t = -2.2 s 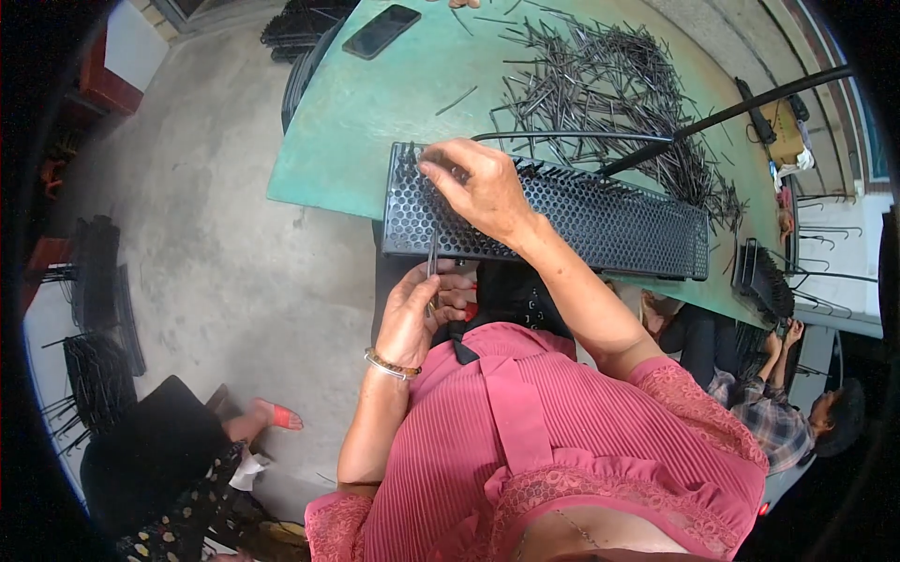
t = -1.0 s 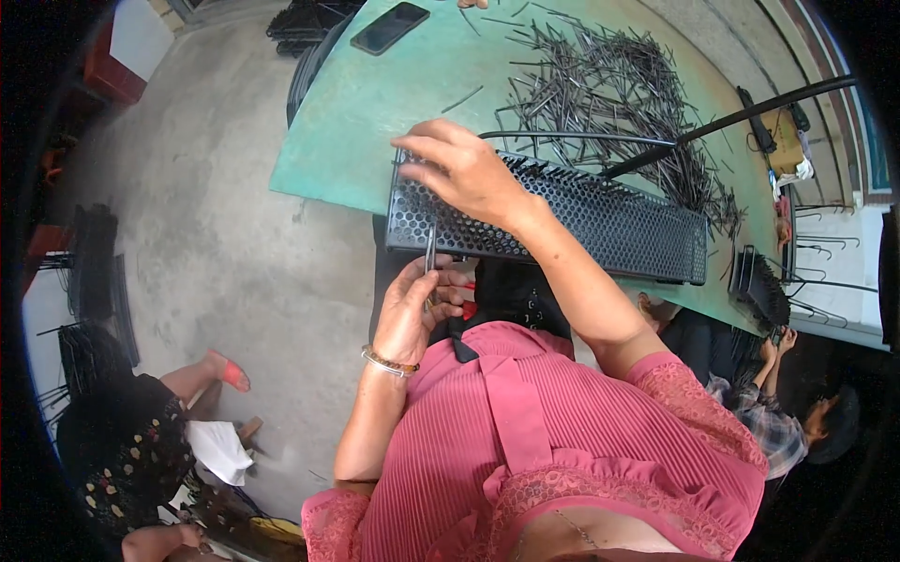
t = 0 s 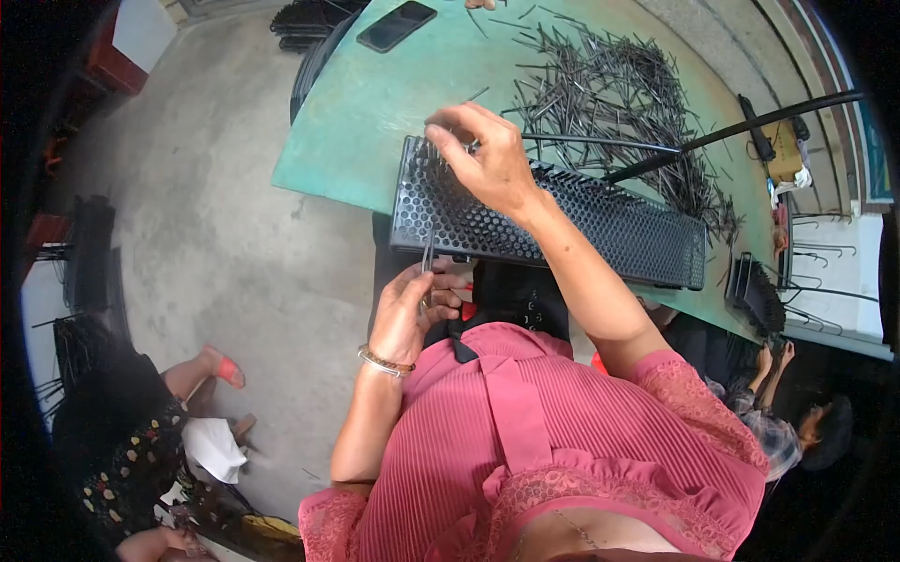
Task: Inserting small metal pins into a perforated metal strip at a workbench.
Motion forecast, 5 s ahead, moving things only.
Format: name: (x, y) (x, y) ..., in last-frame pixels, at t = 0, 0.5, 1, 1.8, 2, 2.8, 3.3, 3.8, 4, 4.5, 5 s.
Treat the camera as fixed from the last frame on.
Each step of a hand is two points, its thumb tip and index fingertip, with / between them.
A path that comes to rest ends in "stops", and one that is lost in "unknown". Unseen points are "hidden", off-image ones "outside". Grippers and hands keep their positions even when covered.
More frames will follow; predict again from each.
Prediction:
right hand: (434, 134)/(433, 125) (439, 166)/(444, 155) (439, 170)/(447, 160) (446, 164)/(452, 157) (442, 168)/(448, 161) (481, 153)/(483, 144) (456, 172)/(461, 154) (541, 200)/(545, 186) (616, 247)/(623, 234) (650, 187)/(654, 150) (618, 163)/(621, 145)

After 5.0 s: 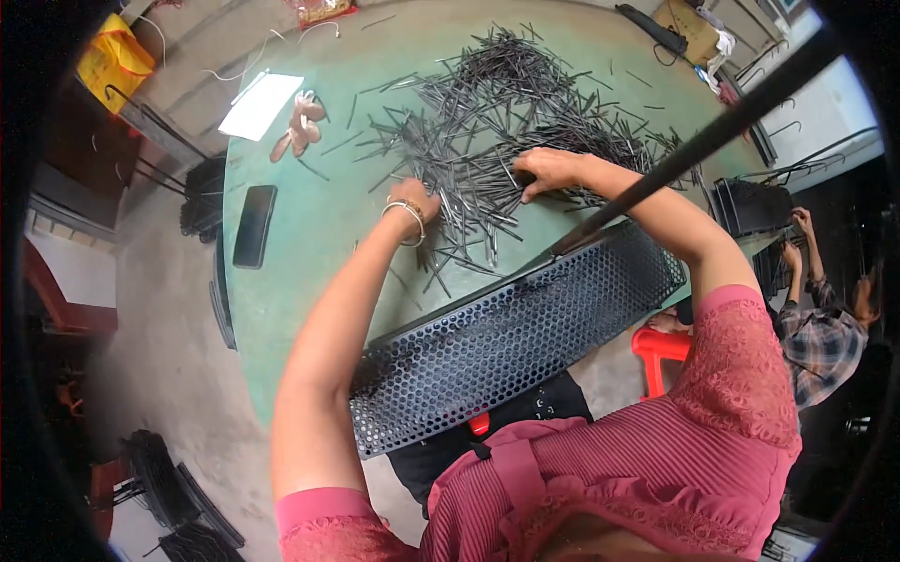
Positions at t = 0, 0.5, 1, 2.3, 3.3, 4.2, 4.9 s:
thick bundle of dark metal pins: hidden (427, 183) (429, 171) (381, 190) (382, 194) (466, 446) (447, 442)
left hand: (439, 198)/(415, 195) (448, 193)/(415, 195) (441, 199)/(422, 186) (406, 196)/(385, 180) (387, 197)/(373, 198) (489, 455)/(494, 401) (455, 428)/(463, 418)
right hand: (530, 204)/(524, 179) (435, 177)/(423, 168) (563, 166)/(562, 155) (646, 235)/(646, 229) (633, 254)/(634, 246) (496, 374)/(470, 366) (423, 347)/(415, 316)

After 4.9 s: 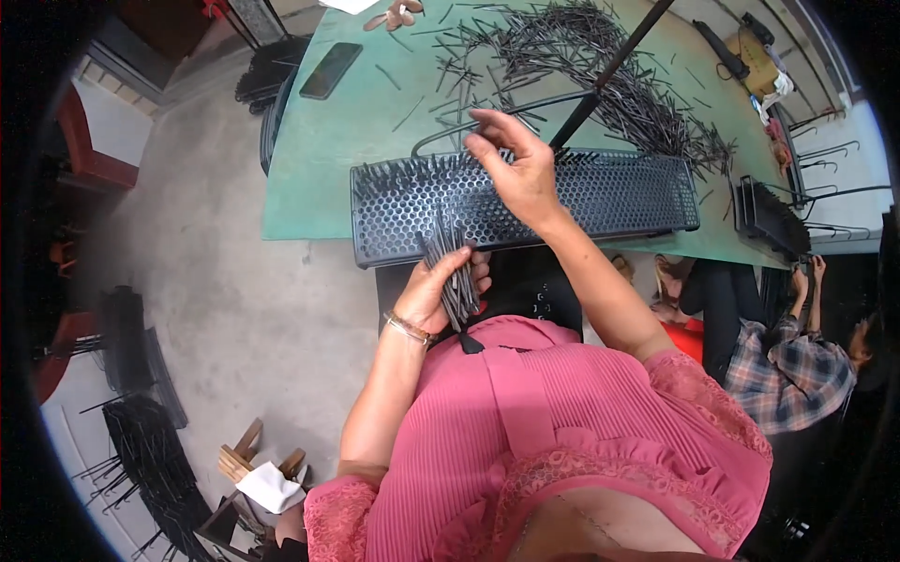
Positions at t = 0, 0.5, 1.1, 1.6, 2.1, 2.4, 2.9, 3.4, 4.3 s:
right hand: (471, 143)/(474, 116) (444, 154)/(443, 131) (454, 219)/(455, 213) (479, 197)/(475, 198) (462, 147)/(463, 136) (455, 153)/(458, 138) (452, 164)/(454, 151) (455, 171)/(456, 155) (498, 137)/(495, 129)

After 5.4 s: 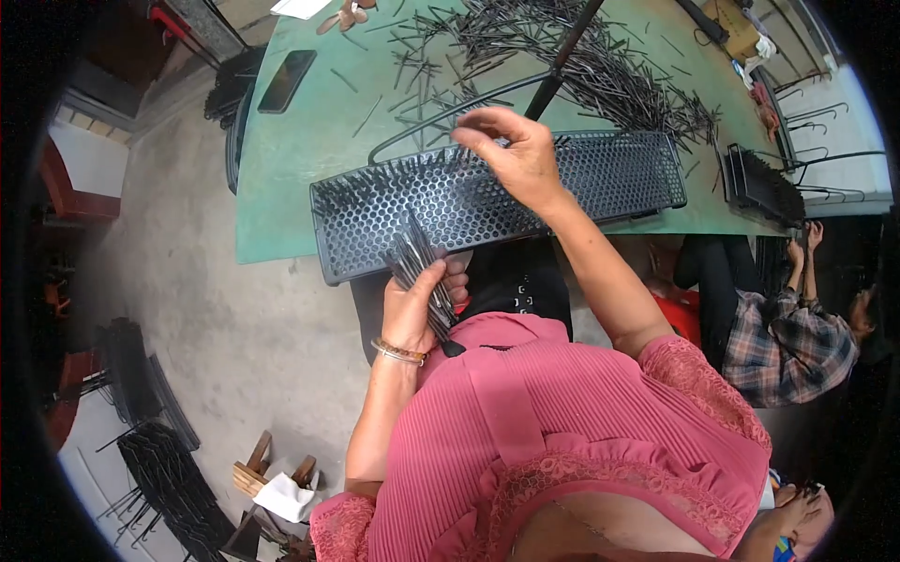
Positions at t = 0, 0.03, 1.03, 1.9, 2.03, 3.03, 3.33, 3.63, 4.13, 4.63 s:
thick bundle of dark metal pins: (423, 274) (423, 274) (433, 285) (420, 275) (419, 273) (441, 279) stops
left hand: (437, 262)/(444, 257) (439, 264)/(445, 257) (453, 277)/(454, 267) (439, 265)/(444, 257) (439, 264)/(443, 253) (460, 269)/(467, 263) stops
right hand: (462, 137)/(461, 127) (456, 136)/(457, 124) (437, 156)/(436, 139) (430, 177)/(426, 157) (421, 210)/(422, 200) (478, 129)/(478, 119) (467, 139)/(469, 124) (457, 150)/(460, 135) (446, 154)/(445, 137) (454, 155)/(454, 141)

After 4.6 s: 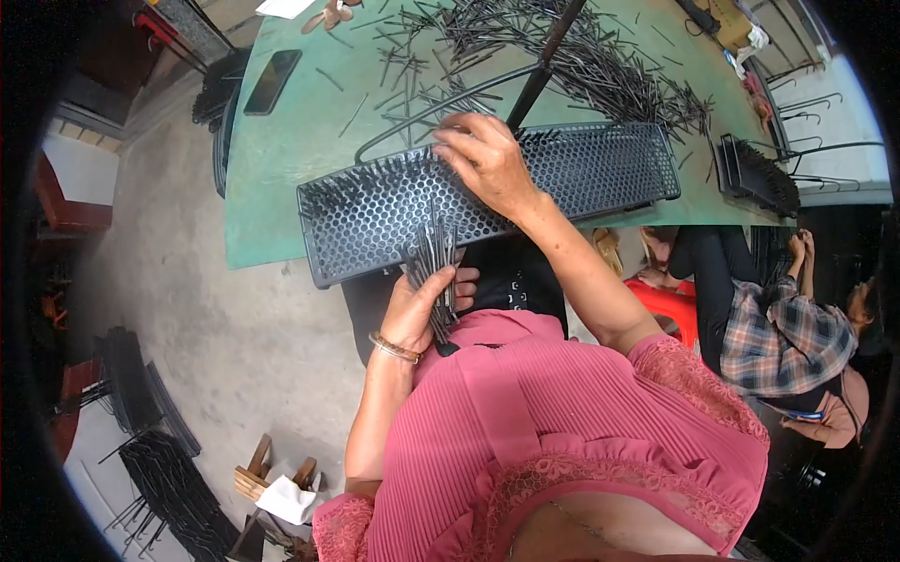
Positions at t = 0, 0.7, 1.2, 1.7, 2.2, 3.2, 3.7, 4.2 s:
right hand: (444, 151)/(444, 137) (480, 132)/(483, 106) (457, 147)/(461, 131) (453, 200)/(463, 196) (470, 151)/(466, 145) (441, 152)/(440, 137) (445, 157)/(444, 141) (460, 183)/(452, 187)

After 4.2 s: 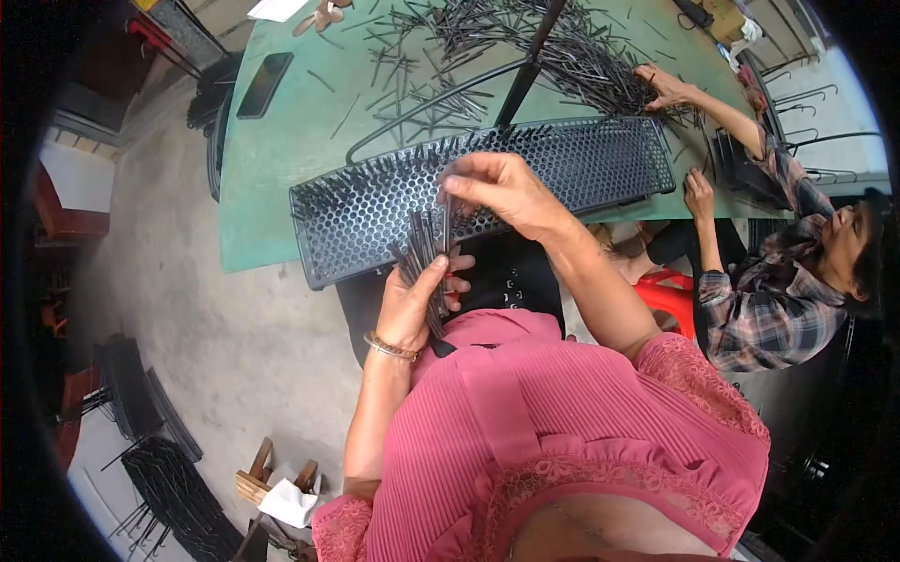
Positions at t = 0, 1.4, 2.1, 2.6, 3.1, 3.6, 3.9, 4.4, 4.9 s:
left hand: (441, 257)/(452, 249) (455, 264)/(463, 258) (456, 263)/(462, 255) (453, 259)/(461, 252) (454, 261)/(463, 255) (458, 266)/(468, 255) (451, 264)/(462, 255) (449, 267)/(457, 257) (443, 263)/(452, 256)
right hand: (449, 183)/(441, 187) (463, 138)/(463, 124) (459, 141)/(459, 126) (469, 131)/(469, 98) (470, 143)/(472, 127) (447, 236)/(454, 237) (474, 178)/(468, 159) (455, 148)/(453, 127) (459, 139)/(452, 125)

